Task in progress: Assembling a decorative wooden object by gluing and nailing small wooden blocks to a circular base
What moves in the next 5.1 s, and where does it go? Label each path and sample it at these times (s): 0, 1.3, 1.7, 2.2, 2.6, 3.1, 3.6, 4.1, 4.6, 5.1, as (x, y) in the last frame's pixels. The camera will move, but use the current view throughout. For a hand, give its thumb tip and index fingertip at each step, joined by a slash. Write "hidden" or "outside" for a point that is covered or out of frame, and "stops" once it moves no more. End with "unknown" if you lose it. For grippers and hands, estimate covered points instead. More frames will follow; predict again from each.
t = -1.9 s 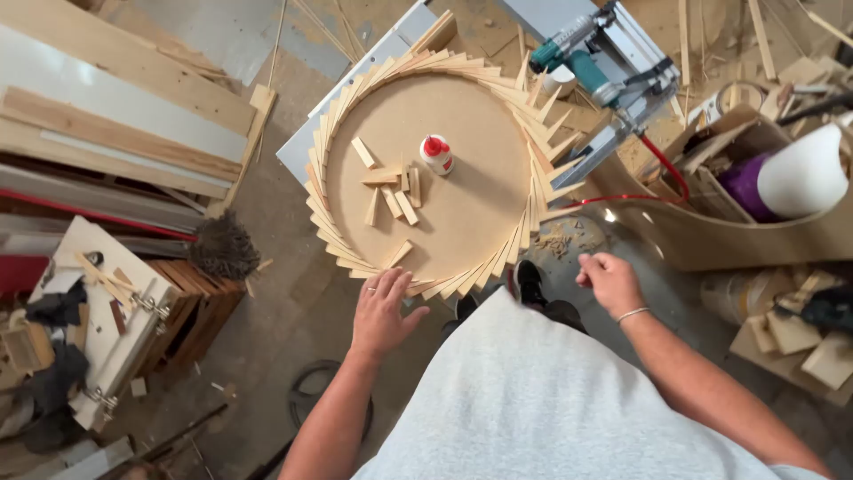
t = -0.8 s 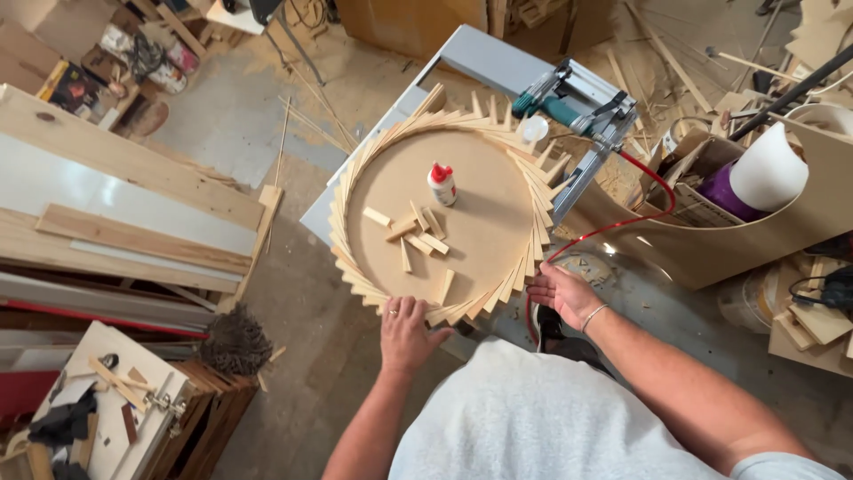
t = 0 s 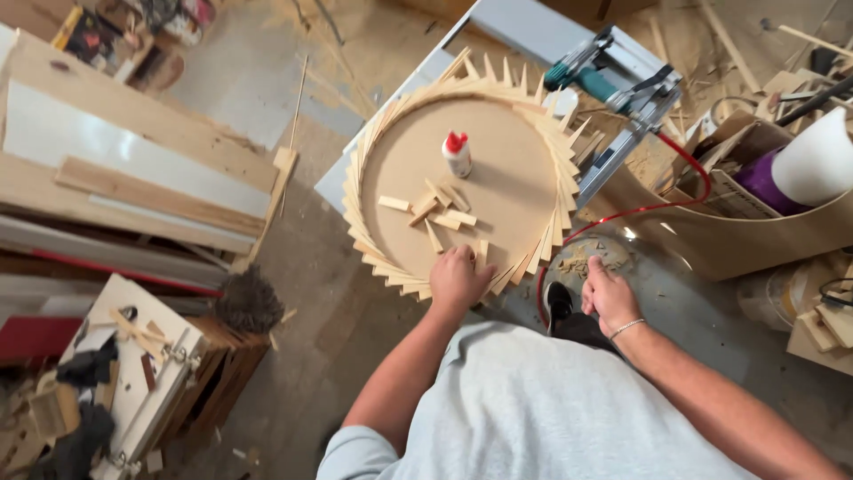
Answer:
small wooden wedge: hidden hidden (583, 210) (604, 192) (603, 188) (599, 201) (603, 200) (610, 183) (617, 166) (604, 176)
left hand: (498, 269)/(471, 263) (517, 211)/(508, 208) (591, 209)/(585, 190) (603, 203)/(593, 196) (597, 203)/(587, 193) (590, 215)/(582, 203) (605, 209)/(597, 198) (609, 191)/(604, 180) (578, 237)/(557, 206) (570, 257)/(557, 223)
right hand: (598, 254)/(588, 296) (603, 191)/(610, 218) (592, 208)/(588, 225) (612, 187)/(610, 187) (657, 142)/(661, 186) (642, 155)/(653, 193) (616, 191)/(604, 197) (617, 176)/(607, 179) (629, 154)/(622, 161) (616, 165)/(610, 167)

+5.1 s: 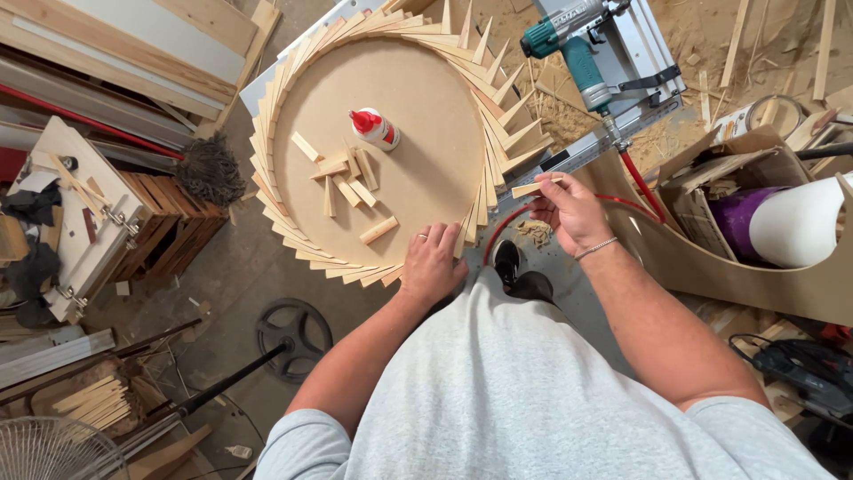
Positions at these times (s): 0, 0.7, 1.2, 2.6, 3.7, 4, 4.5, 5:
teal pneumatic nail gun: (576, 48) (576, 48) (576, 48) (576, 48) (575, 33) (571, 28) (679, 141) (547, 272)
small wooden wedge: (529, 189) (514, 192) (518, 190) (517, 190) (516, 186) (516, 187) (517, 180) (514, 174)
left hand: (461, 264)/(458, 227) (486, 191)/(479, 187) (500, 195)/(478, 189) (499, 192)/(476, 189) (498, 192)/(474, 188) (498, 193)/(475, 190) (499, 186)/(475, 187) (499, 185)/(476, 181)
right hand: (544, 182)/(540, 180) (526, 184)/(525, 182) (524, 185)/(521, 182) (503, 189)/(503, 194) (567, 82)/(598, 41) (560, 64)/(597, 32) (640, 157)/(652, 176) (523, 265)/(541, 272)

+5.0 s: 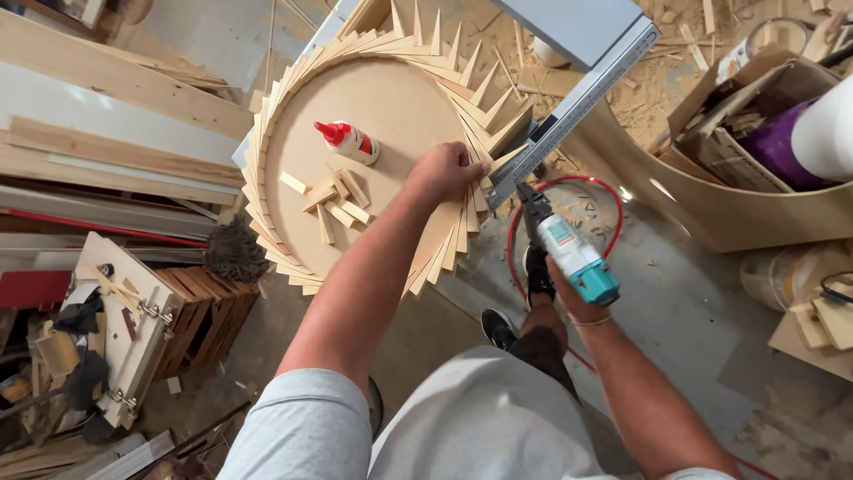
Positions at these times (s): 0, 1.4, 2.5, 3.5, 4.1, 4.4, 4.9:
teal pneumatic nail gun: (566, 247) (564, 244) outside outside (469, 45) stops
small wooden wedge: (367, 242) (367, 242) (367, 242) (370, 240) (398, 247) (414, 267) (419, 271)
left hand: (487, 168)/(463, 172) (482, 171)/(461, 176) (485, 159)/(469, 174) (369, 250)/(365, 253) (397, 269)/(393, 251) (417, 278)/(402, 257) (409, 287)/(397, 265)
right hand: (540, 249)/(563, 252) (543, 261)/(565, 247) (547, 23)/outside (543, 59)/outside (438, 247)/(440, 231) (449, 257)/(442, 251) (461, 251)/(459, 254)

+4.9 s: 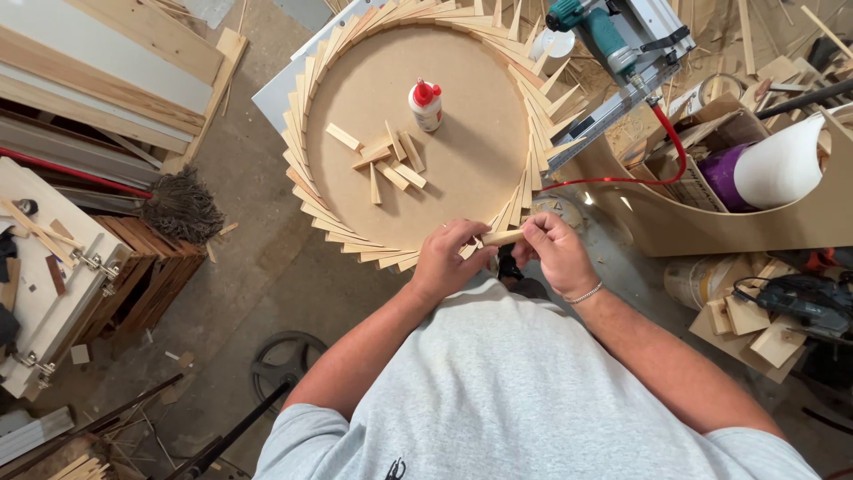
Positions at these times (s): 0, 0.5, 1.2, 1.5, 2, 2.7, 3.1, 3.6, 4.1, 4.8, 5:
small wooden wedge: (501, 237) (525, 218) (505, 254) (488, 274) (474, 288) (447, 277) (451, 278) (445, 279) (415, 217) stops
left hand: (495, 249)/(489, 229) (519, 233)/(519, 215) (505, 265)/(503, 248) (478, 282)/(474, 265) (464, 298)/(461, 284) (441, 278)/(443, 279) (442, 276)/(448, 281) (444, 279)/(444, 284) (413, 223)/(406, 223) (404, 203)/(401, 187) (415, 192)/(418, 183)
right hand: (528, 224)/(523, 227) (543, 218)/(534, 214) (515, 245)/(509, 247) (508, 275)/(499, 271) (494, 297)/(484, 288) (457, 297)/(457, 294) (458, 304)/(459, 302) (460, 296)/(461, 298) (461, 306)/(457, 298) (486, 299)/(482, 293) (483, 300)/(478, 294)

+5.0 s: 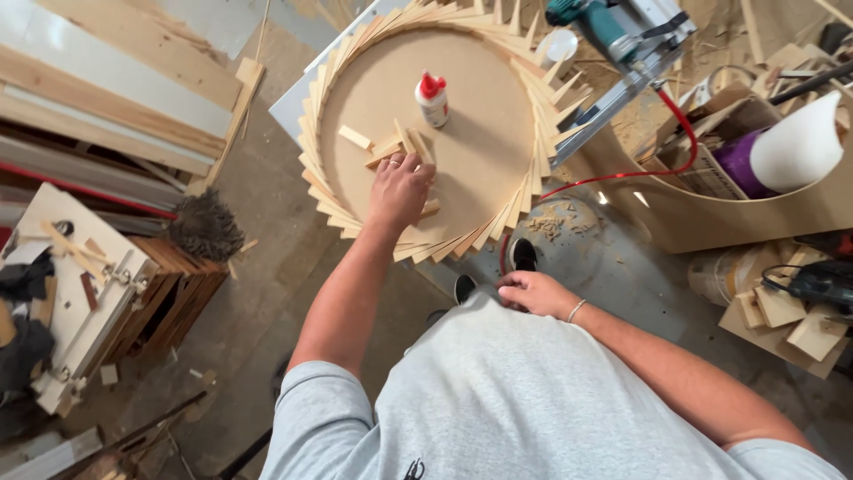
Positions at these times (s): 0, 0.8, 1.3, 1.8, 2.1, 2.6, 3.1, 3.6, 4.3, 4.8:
small wooden wedge: (426, 171) (500, 226) (517, 239) (525, 237) (536, 235) (568, 183) (558, 169) (564, 163) (569, 157) (569, 157)
left hand: (427, 187)/(430, 177) (494, 238)/(492, 218) (505, 249)/(503, 228) (514, 241)/(512, 220) (524, 236)/(524, 233) (525, 192)/(514, 184) (545, 161)/(532, 158) (558, 155)/(533, 159) stops
right hand: (500, 291)/(495, 287) (519, 225)/(508, 207) (531, 241)/(525, 229) (546, 233)/(533, 230) (542, 238)/(536, 223) (578, 181)/(579, 176) (567, 167)/(569, 162) (564, 163)/(565, 160) (601, 157)/(544, 171) (594, 168)/(542, 174)

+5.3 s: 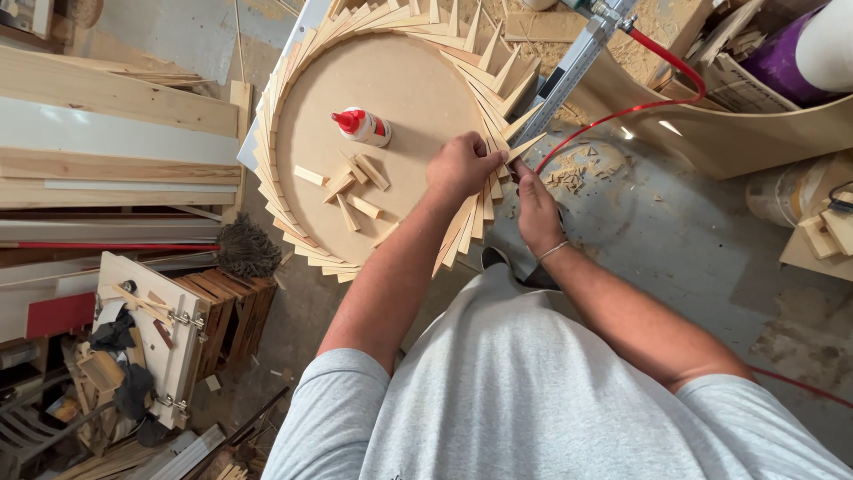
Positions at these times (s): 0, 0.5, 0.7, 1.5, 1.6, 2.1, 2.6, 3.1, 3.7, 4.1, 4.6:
right hand: (527, 172)/(515, 153) (507, 184)/(514, 159) (507, 182)/(514, 159) (511, 177)/(517, 159) (511, 178)/(517, 158) (509, 176)/(517, 160) (505, 174)/(510, 160) (511, 190)/(515, 177) (513, 202)/(509, 180) (517, 211)/(508, 182) (523, 207)/(528, 200)

